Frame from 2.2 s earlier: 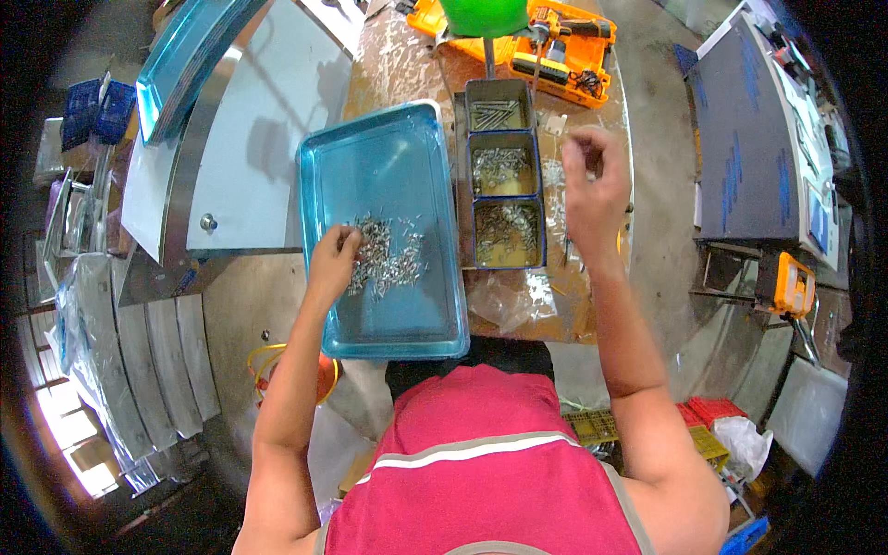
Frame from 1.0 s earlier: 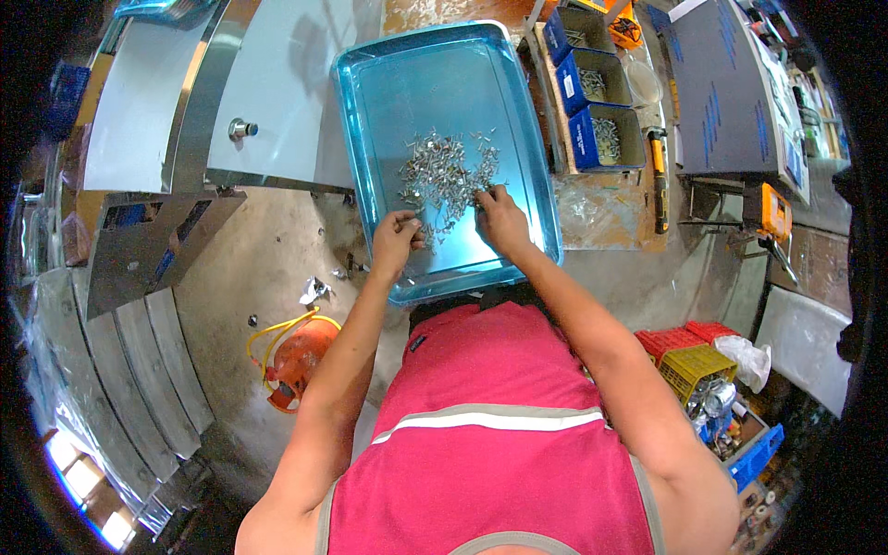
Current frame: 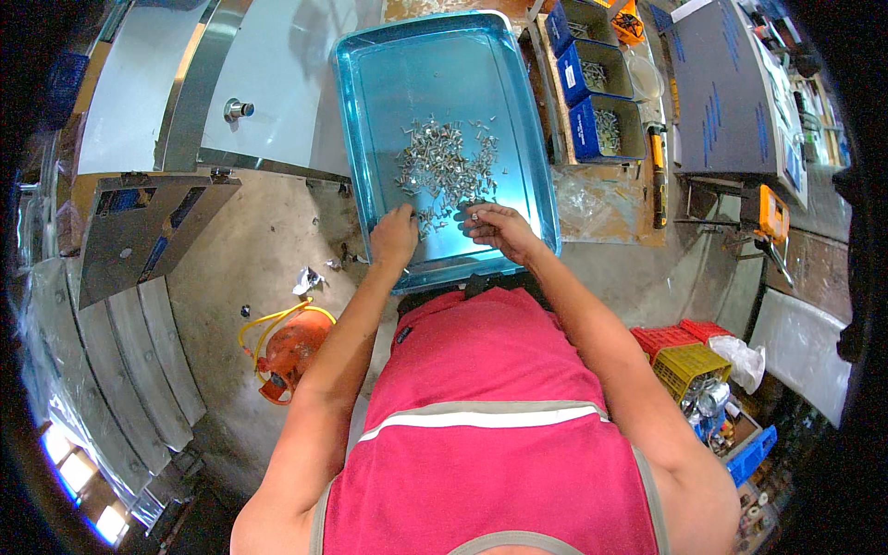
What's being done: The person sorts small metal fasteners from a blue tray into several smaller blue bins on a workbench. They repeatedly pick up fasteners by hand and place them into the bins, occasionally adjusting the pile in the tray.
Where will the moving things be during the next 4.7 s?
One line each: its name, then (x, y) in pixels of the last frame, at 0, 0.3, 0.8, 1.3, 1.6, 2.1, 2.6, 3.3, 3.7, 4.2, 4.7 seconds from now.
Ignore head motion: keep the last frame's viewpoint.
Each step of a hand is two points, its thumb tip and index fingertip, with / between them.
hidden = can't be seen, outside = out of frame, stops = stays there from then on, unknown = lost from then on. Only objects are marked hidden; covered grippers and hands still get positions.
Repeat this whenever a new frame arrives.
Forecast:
round-headed silver fastener: hidden hidden hidden hidden hidden hidden (668, 148) (661, 127) (636, 63) hidden hidden
small silver screw: hidden hidden hidden hidden hidden hidden (651, 146) (641, 125) (622, 65) hidden hidden
left hand: (415, 221)/(410, 212) (420, 220)/(414, 213) (411, 218)/(406, 217) (422, 224)/(415, 217) (418, 231)/(408, 225) (573, 23)/(560, 24) (585, 115)/(589, 96) (604, 123)/(608, 106) (594, 111)/(595, 98) (613, 119)/(624, 104) (399, 227)/(395, 220)
right hand: (479, 211)/(468, 209) (481, 210)/(469, 210) (465, 220)/(467, 220) (440, 235)/(445, 226) (484, 213)/(491, 215) (566, 193)/(564, 198) (671, 142)/(667, 139) (664, 122)/(662, 121) (643, 63)/(638, 60) (674, 93)/(673, 88) (474, 214)/(473, 206)

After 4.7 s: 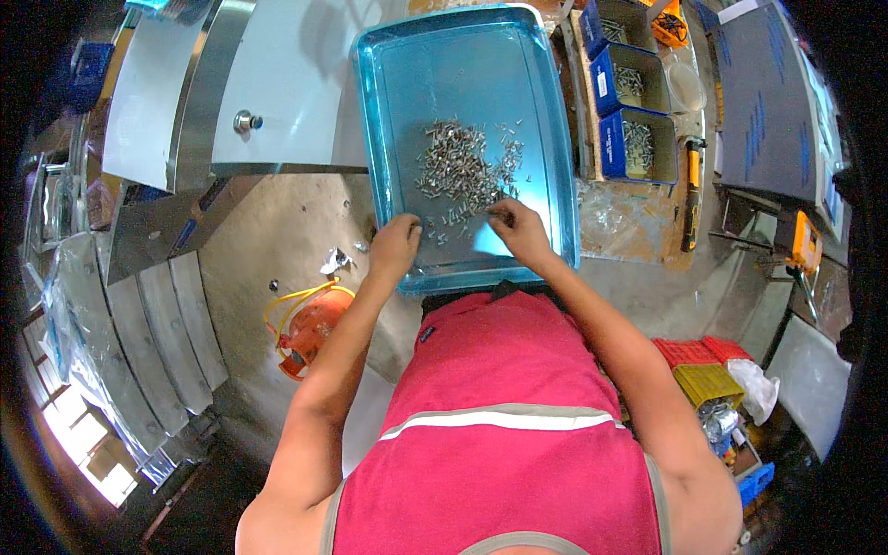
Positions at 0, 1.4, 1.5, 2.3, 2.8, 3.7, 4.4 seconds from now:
left hand: (418, 228)/(414, 220) (432, 218)/(441, 214) (433, 220)/(442, 215) (471, 211)/(467, 196) (430, 238)/(428, 225) (451, 237)/(444, 228) (432, 241)/(436, 243)
right hand: (493, 222)/(493, 213) (486, 228)/(485, 215) (487, 228)/(485, 215) (575, 184)/(561, 173) (568, 142)/(571, 127) (475, 230)/(474, 226) (462, 232)/(467, 228)

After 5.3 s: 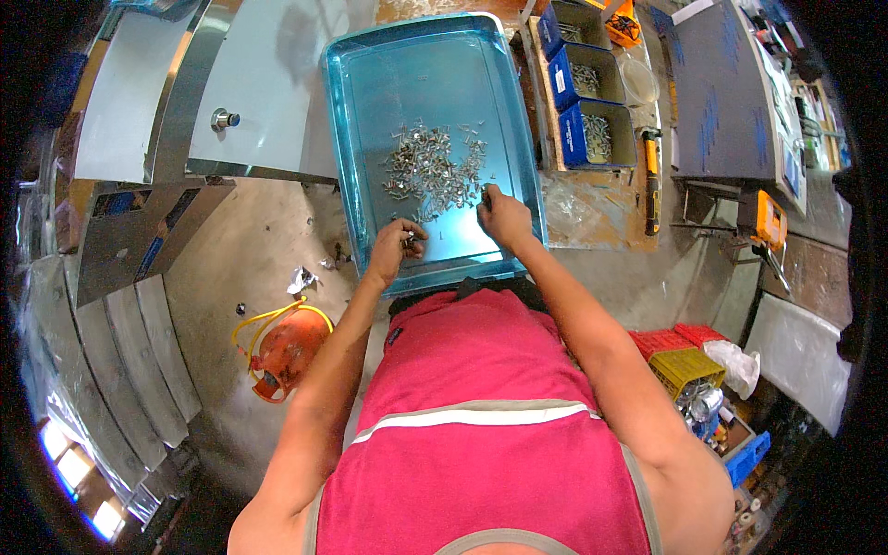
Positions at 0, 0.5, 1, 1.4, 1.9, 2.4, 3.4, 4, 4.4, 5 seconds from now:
small silver fastener: hidden hidden (481, 196) (511, 181) (610, 65) hidden hidden hidden hidden hidden
left hand: (411, 228)/(418, 229) (425, 226)/(415, 218) (405, 219)/(405, 225) (395, 208)/(401, 216) (397, 213)/(400, 207) (419, 212)/(407, 207) (421, 225)/(412, 226) (421, 235)/(414, 228) (408, 219)/(411, 226) (420, 215)/(414, 215)
right hand: (481, 209)/(489, 198) (491, 192)/(492, 184) (485, 195)/(484, 197) (521, 172)/(514, 184) (606, 73)/(604, 72) (481, 202)/(482, 193) (445, 243)/(457, 239) (445, 239)/(455, 236) (444, 235)/(450, 228) (448, 227)/(456, 221)

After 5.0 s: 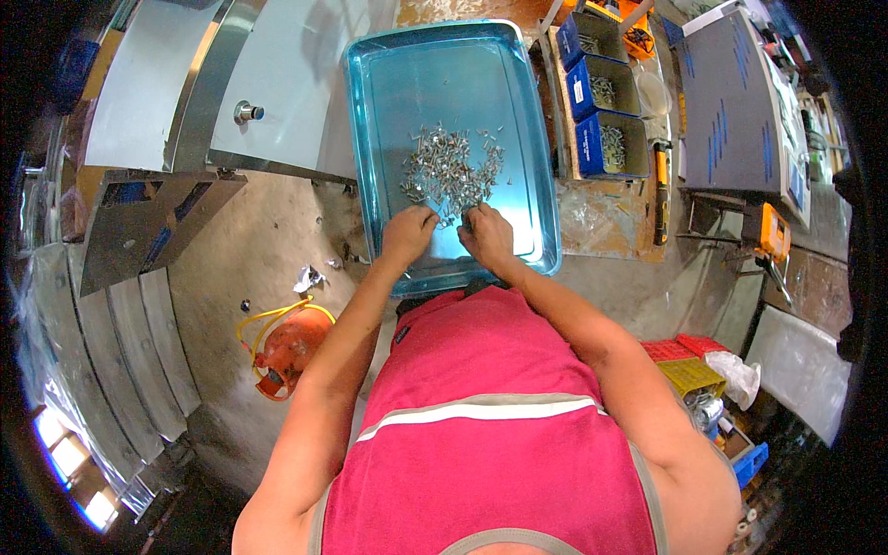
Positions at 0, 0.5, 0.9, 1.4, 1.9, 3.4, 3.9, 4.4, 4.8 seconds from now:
small silver fastener: hidden hidden hidden hidden hidden hidden hidden (495, 218) (554, 177)
left hand: (436, 217)/(429, 217) (439, 229)/(435, 224) (424, 219)/(420, 221) (433, 209)/(427, 216) (517, 162)/(521, 168) (437, 232)/(430, 223) (435, 228)/(427, 228) (445, 219)/(438, 211) (430, 224)/(424, 216)
right hand: (463, 230)/(471, 224) (471, 238)/(476, 229) (476, 230)/(482, 228) (632, 149)/(638, 153) (678, 120)/(647, 112) (480, 215)/(485, 208) (500, 217)/(498, 213) (510, 210)/(490, 208) (490, 216)/(484, 215)

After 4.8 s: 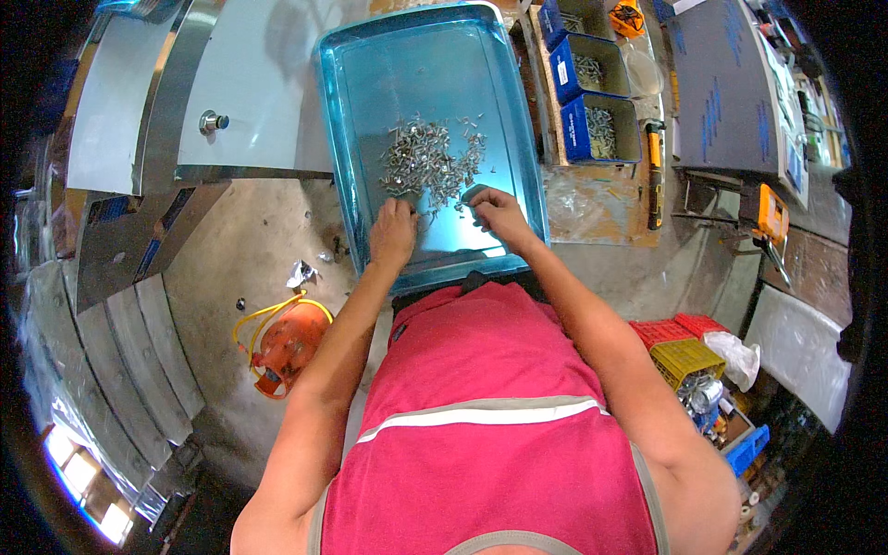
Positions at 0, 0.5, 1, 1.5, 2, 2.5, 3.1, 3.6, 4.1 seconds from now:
small silver fastener: (538, 165) (657, 82) (638, 62) hidden hidden hidden hidden hidden hidden
left hand: (414, 216)/(408, 208) (416, 219)/(407, 213) (396, 203)/(400, 204) (411, 205)/(411, 208) (435, 212)/(432, 201) (489, 166)/(473, 160) (429, 186)/(419, 183) (420, 203)/(419, 203) (388, 215)/(398, 217)
right hand: (475, 206)/(469, 204) (644, 81)/(647, 77) (628, 58)/(648, 55) (452, 198)/(448, 190) (445, 205)/(442, 199) (545, 155)/(553, 150) (503, 201)/(507, 190) (450, 222)/(449, 215) (458, 202)/(461, 198)

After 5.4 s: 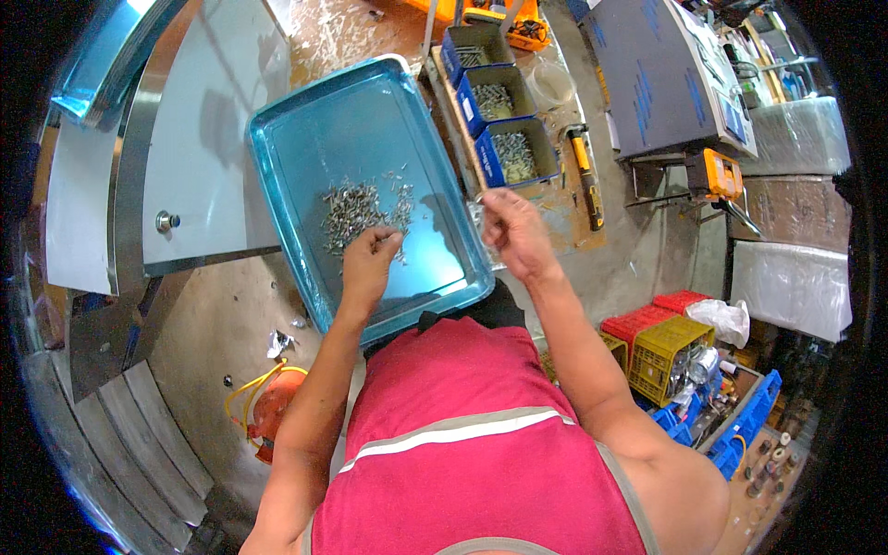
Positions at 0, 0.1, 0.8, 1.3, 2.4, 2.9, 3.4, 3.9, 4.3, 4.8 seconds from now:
small silver fastener: (479, 198) (521, 153) (524, 103) hidden hidden hidden hidden hidden hidden hidden
left hand: (396, 237)/(393, 236) (433, 201)/(431, 202) (483, 156)/(485, 160) (485, 138)/(493, 141) (496, 179)/(482, 157) (366, 222)/(357, 204) (372, 272)/(368, 263) (376, 261)/(373, 250) (355, 269)/(357, 261) (413, 277)/(400, 271)
right hand: (490, 195)/(484, 201) (532, 153)/(527, 159) (530, 102)/(524, 108) (557, 114)/(535, 112) (547, 177)/(544, 165) (392, 214)/(378, 190) (424, 246)/(421, 235) (426, 246)/(419, 244) (447, 236)/(441, 244) (431, 273)/(434, 259)

